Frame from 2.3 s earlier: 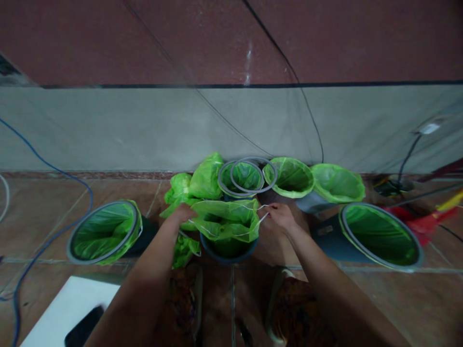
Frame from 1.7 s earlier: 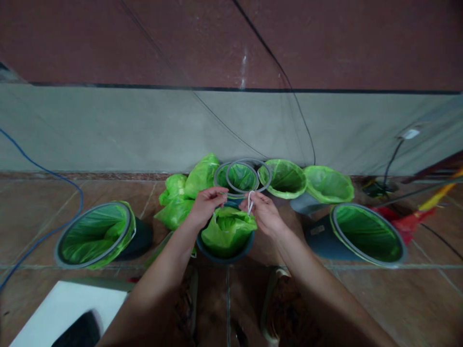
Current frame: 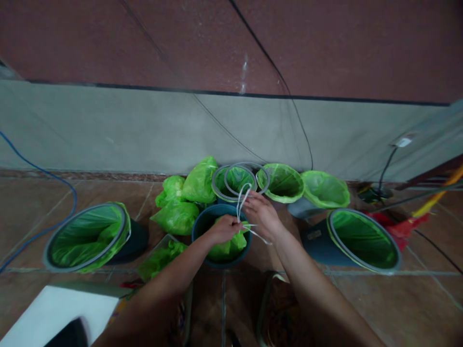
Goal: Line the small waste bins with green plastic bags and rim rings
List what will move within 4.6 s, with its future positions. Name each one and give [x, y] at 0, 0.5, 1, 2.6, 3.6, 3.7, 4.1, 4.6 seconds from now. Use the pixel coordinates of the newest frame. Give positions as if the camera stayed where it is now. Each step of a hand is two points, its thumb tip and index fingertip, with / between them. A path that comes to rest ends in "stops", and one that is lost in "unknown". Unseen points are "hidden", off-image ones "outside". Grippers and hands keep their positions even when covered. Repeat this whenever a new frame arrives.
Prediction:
filled green drawstring bag: [228, 243] [223, 240] [223, 243] [223, 238] [222, 234] [221, 235] [220, 238] [227, 241]
left hand: [243, 225]/[242, 234] [232, 217]/[233, 222] [231, 221]/[240, 219] [217, 213]/[220, 218] [184, 193]/[182, 190] [184, 190]/[183, 188] [233, 197]/[238, 194] [236, 220]/[240, 220]
right hand: [247, 201]/[244, 195] [238, 223]/[236, 231] [240, 213]/[233, 210] [251, 206]/[253, 214] [252, 208]/[257, 215] [252, 205]/[257, 213] [223, 217]/[228, 213] [238, 200]/[235, 210]

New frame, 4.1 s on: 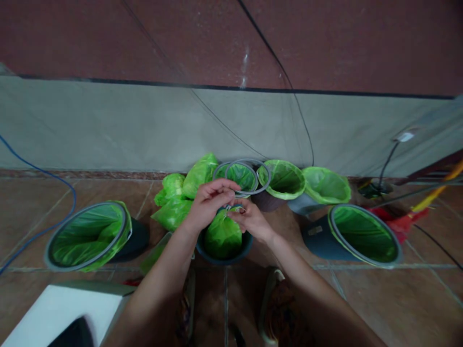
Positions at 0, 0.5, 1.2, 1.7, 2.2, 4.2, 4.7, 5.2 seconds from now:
filled green drawstring bag: [224, 235] [230, 238] [235, 238] [228, 239] [227, 237] [231, 235] [226, 236] [231, 238]
left hand: [237, 193]/[242, 191] [239, 217]/[243, 217] [249, 223]/[248, 229] [240, 208]/[238, 219] [238, 215]/[240, 214] [236, 223]/[237, 223] [232, 210]/[234, 207] [233, 221]/[238, 213]
right hand: [226, 214]/[231, 210] [241, 197]/[238, 207] [248, 192]/[242, 195] [242, 213]/[243, 203] [244, 219]/[245, 225] [243, 206]/[241, 205] [235, 218]/[229, 217] [240, 204]/[240, 201]

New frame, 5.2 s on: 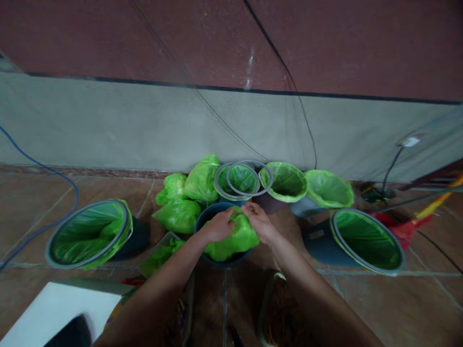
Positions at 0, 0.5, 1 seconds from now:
left hand: [234, 223]/[240, 216] [233, 209]/[233, 211] [230, 211]/[233, 209]
right hand: [242, 206]/[242, 203] [234, 223]/[231, 221] [231, 224]/[233, 200]

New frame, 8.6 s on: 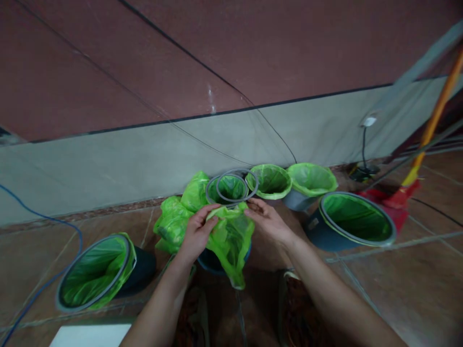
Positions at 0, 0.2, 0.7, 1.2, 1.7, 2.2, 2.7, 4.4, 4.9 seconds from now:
empty green plastic bag: [231, 239] [228, 247] [230, 236] [232, 252] [229, 255] [228, 264] [231, 253] [251, 218] [268, 227]
left hand: [220, 217]/[221, 206] [213, 214]/[217, 207] [191, 213]/[197, 207] [219, 220]/[225, 214] [211, 225]/[218, 221] [235, 229]/[235, 223] [215, 221]/[224, 212] [182, 216]/[184, 206] [195, 220]/[192, 220]
right hand: [245, 211]/[244, 201] [245, 217]/[243, 213] [273, 206]/[264, 203] [237, 218]/[230, 215] [245, 221]/[243, 214] [240, 220]/[239, 223] [251, 213]/[252, 216] unknown

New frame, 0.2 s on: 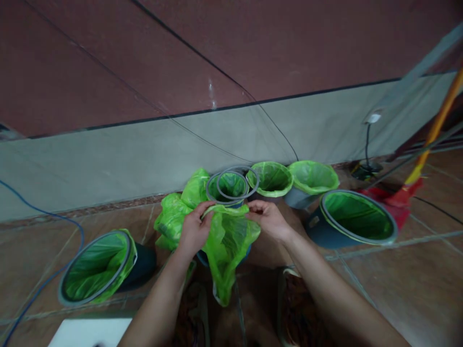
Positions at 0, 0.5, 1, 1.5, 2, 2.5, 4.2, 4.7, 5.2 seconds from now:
empty green plastic bag: [228, 245] [230, 234] [232, 250] [229, 253] [228, 261] [231, 251] [252, 216] [268, 225] [334, 208]
left hand: [213, 212]/[217, 204] [190, 211]/[197, 205] [219, 218]/[225, 211] [211, 223]/[217, 219] [235, 227]/[235, 221] [215, 219]/[223, 210] [181, 213]/[183, 203] [195, 217]/[191, 218] [263, 238]/[259, 243]
right hand: [245, 215]/[243, 211] [273, 204]/[264, 201] [237, 216]/[230, 212] [245, 219]/[243, 212] [240, 218]/[239, 221] [251, 211]/[252, 214] unknown

